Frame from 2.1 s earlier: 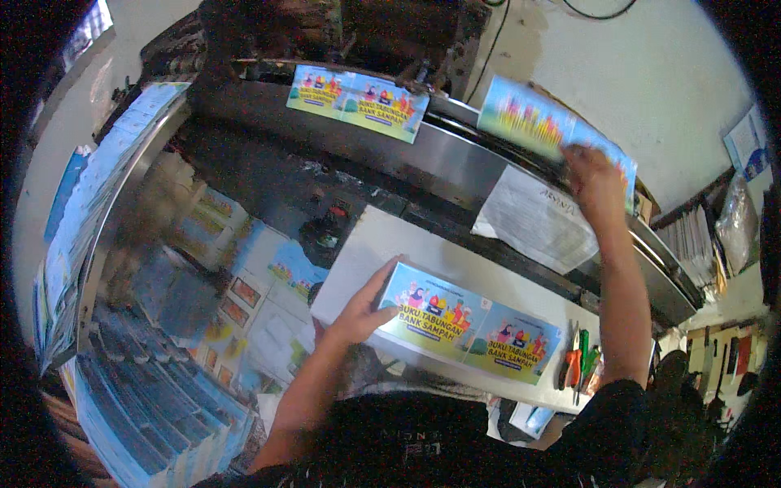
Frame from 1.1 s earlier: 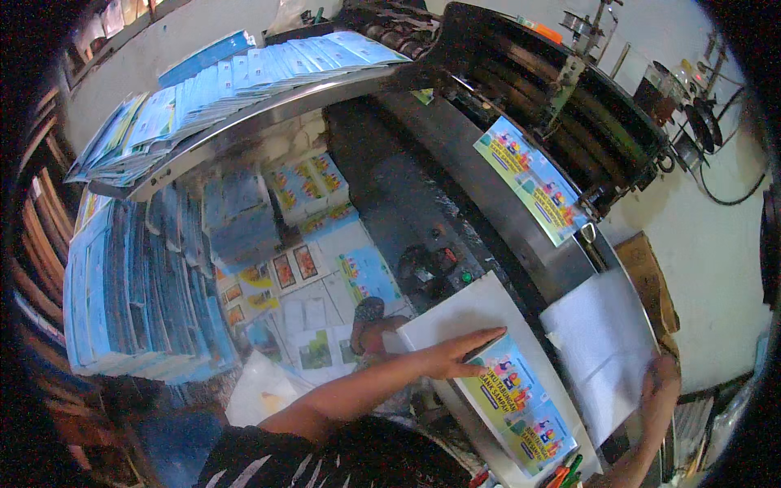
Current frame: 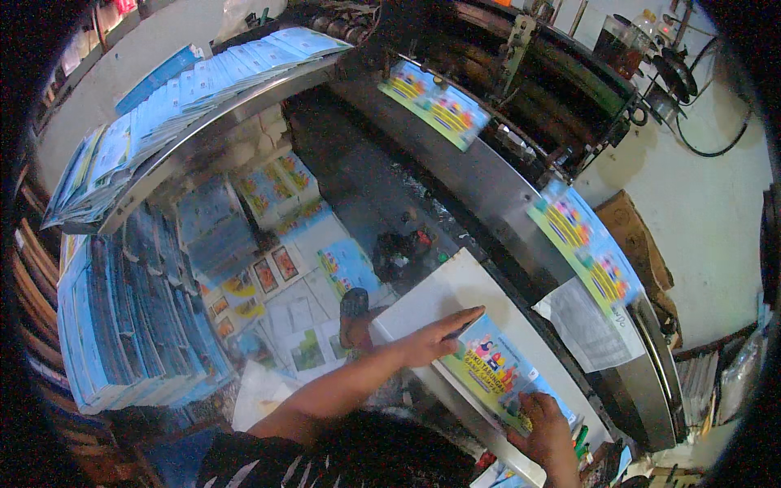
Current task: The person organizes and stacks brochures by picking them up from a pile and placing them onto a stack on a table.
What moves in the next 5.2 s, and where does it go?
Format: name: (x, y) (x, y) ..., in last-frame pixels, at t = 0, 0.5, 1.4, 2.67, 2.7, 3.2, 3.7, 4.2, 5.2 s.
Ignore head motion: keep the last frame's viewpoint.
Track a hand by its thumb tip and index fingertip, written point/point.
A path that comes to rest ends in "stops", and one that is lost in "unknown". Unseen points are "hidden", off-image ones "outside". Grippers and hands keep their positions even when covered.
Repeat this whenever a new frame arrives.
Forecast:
blue and yellow brochure: (506, 381) (641, 214) (484, 129) (484, 129) (484, 129) hidden hidden hidden hidden
blue and yellow brochure: hidden (507, 385) (505, 376) (618, 282) (618, 282) (618, 282) (618, 282) (618, 282) hidden
blue and yellow brochure: hidden hidden hidden (510, 384) (510, 385) (561, 329) (615, 280) (497, 151) (497, 151)
blue and yellow brochure: hidden hidden hidden hidden hidden (502, 393) (502, 393) (501, 389) (611, 277)
right hand: (506, 434)/(523, 399) (659, 280)/(661, 257) (504, 431)/(521, 396) (496, 432)/(518, 395) (496, 432)/(518, 394) (626, 341)/(625, 336) (607, 328)/(608, 314) (488, 437)/(509, 397) (567, 369)/(575, 352)

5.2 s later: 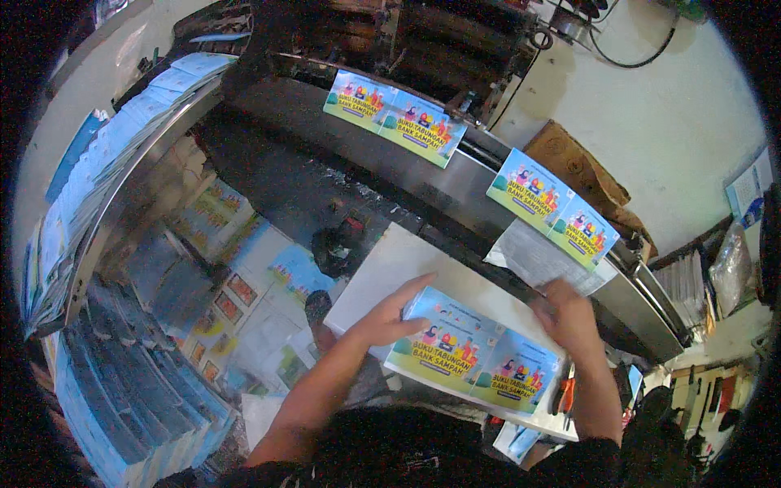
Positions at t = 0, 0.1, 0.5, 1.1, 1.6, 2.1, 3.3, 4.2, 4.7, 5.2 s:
blue and yellow brochure: (476, 354) (476, 354) (467, 353) (549, 245) (397, 119) (397, 119) (397, 119) (397, 119) (397, 119) hidden
blue and yellow brochure: hidden hidden hidden (478, 347) (478, 347) (471, 344) (574, 217) (387, 117) stops
blue and yellow brochure: hidden hidden hidden hidden hidden hidden (479, 349) (473, 345) (470, 342) (587, 162)
left hand: (426, 325)/(432, 276) (423, 326)/(429, 276) (416, 312)/(429, 273) (424, 315)/(429, 272) (425, 324)/(428, 275) (420, 309)/(431, 273) (423, 325)/(430, 275) (413, 305)/(424, 271) (412, 306)/(425, 269) (425, 316)/(428, 273)
right hand: (534, 311)/(537, 292) (497, 376)/(505, 336) (478, 402)/(488, 352) (618, 259)/(613, 240) (524, 337)/(531, 307) (482, 397)/(488, 350) (575, 257)/(568, 242) (480, 395)/(491, 349) (521, 359)/(512, 338) (609, 212)/(603, 188)

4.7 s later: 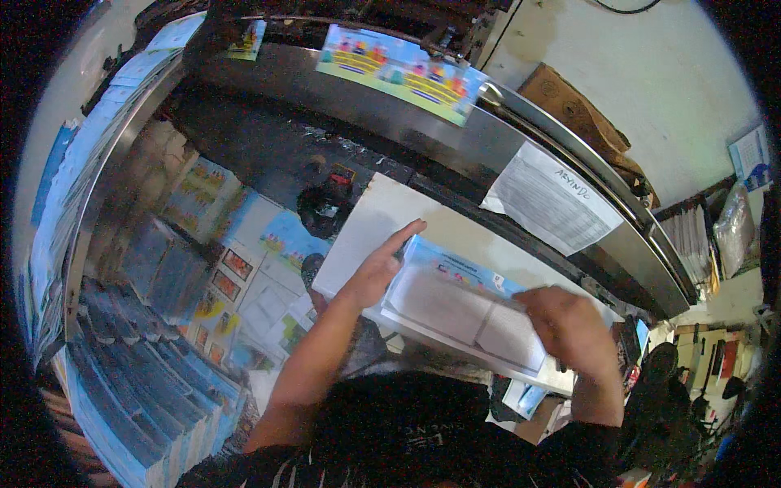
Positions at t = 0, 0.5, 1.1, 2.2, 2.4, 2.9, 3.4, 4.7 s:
blue and yellow brochure: (470, 305) (595, 99) (369, 53) (369, 53) (369, 53) hidden hidden hidden
blue and yellow brochure: hidden (481, 301) (478, 299) (568, 157) (375, 62) (375, 62) (375, 62) hidden
blue and yellow brochure: hidden hidden hidden (481, 304) (481, 304) (481, 298) (568, 154) (365, 59)
blue and yellow brochure: hidden hidden hidden hidden hidden hidden (483, 301) (608, 89)
left hand: (405, 266)/(418, 223) (421, 275)/(422, 228) (417, 266)/(421, 224) (420, 263)/(422, 226) (414, 265)/(422, 226) (414, 260)/(419, 223) (414, 272)/(422, 225) (421, 270)/(425, 224)
right hand: (528, 321)/(517, 297) (617, 159)/(610, 133) (483, 351)/(487, 312) (575, 207)/(571, 191) (502, 322)/(507, 287) (546, 299)/(539, 279) (572, 201)/(567, 185) (623, 158)/(626, 135)

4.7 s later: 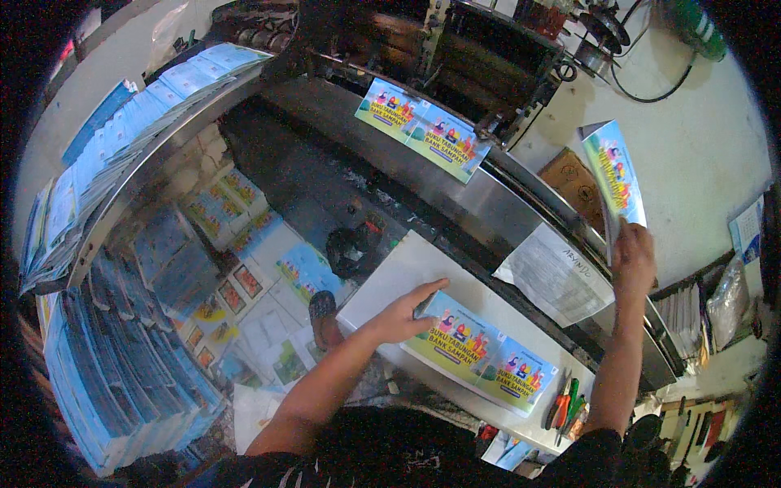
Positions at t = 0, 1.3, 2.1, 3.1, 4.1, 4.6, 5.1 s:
blue and yellow brochure: (615, 185) (434, 133) (434, 133) hidden hidden hidden hidden
blue and yellow brochure: (486, 355) (591, 231) (569, 238) (569, 238) hidden hidden hidden
blue and yellow brochure: hidden (484, 358) (481, 351) (568, 216) (428, 133) stops
blue and yellow brochure: hidden hidden hidden (489, 352) (475, 340) (589, 200) (554, 226)
right hand: (621, 243)/(626, 223) (586, 257)/(585, 242) (482, 394)/(483, 358) (579, 250)/(576, 235) (522, 380)/(521, 360) (609, 249)/(608, 232) (488, 399)/(498, 356)

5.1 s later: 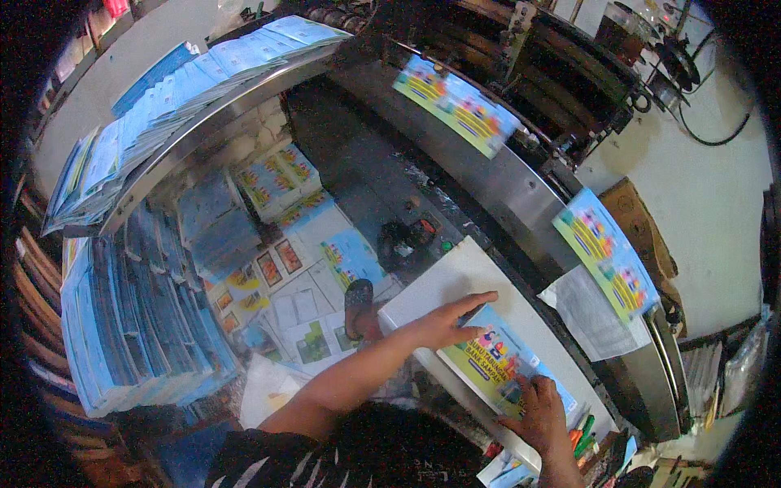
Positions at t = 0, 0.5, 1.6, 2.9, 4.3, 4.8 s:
blue and yellow brochure: (508, 371) (552, 354) (550, 188) (550, 188) hidden hidden
blue and yellow brochure: hidden hidden (503, 367) (513, 140) stops
blue and yellow brochure: hidden hidden hidden (506, 382) (624, 277) (494, 133)
left hand: (482, 335)/(494, 296) (476, 318)/(492, 296) (485, 328)/(497, 295) (478, 333)/(493, 298) (473, 323)/(488, 296) (474, 315)/(489, 294)
right hand: (502, 422)/(522, 380) (604, 365)/(607, 355) (516, 414)/(527, 389) (493, 426)/(511, 395) (618, 317)/(621, 304) (496, 417)/(522, 380)

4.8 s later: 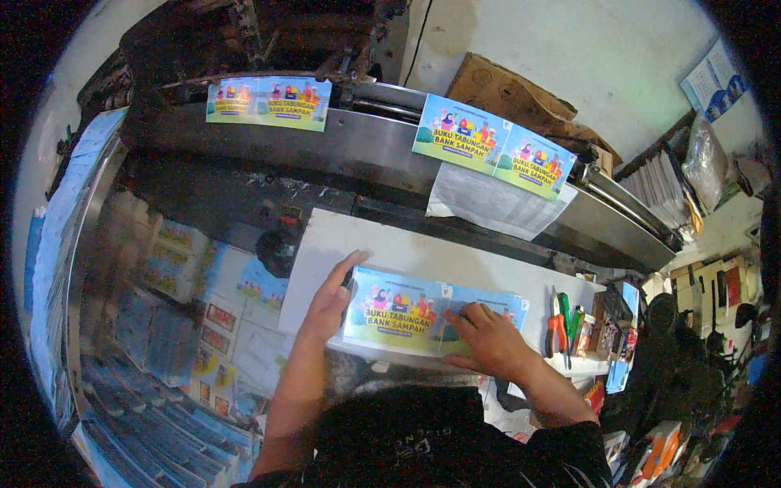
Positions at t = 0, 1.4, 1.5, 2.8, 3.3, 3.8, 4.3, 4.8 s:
blue and yellow brochure: (436, 317) (483, 148) (483, 148) (483, 148) (483, 148) hidden hidden hidden
blue and yellow brochure: hidden (430, 315) (430, 315) (499, 141) (273, 105) stops
blue and yellow brochure: hidden hidden hidden (434, 315) (428, 314) (429, 308) (457, 263) (495, 148)
left hand: (346, 289)/(359, 255) (370, 302)/(364, 255) (370, 301)/(365, 256) (369, 292)/(362, 251) (369, 295)/(364, 254) (341, 283)/(366, 254) (352, 276)/(367, 252) (367, 293)/(364, 255)
right hand: (451, 362)/(451, 314) (478, 307)/(473, 276) (467, 345)/(458, 308) (516, 181)/(503, 159) (459, 355)/(449, 311) (461, 350)/(445, 325) (544, 234)/(532, 218) (499, 230)/(491, 208)

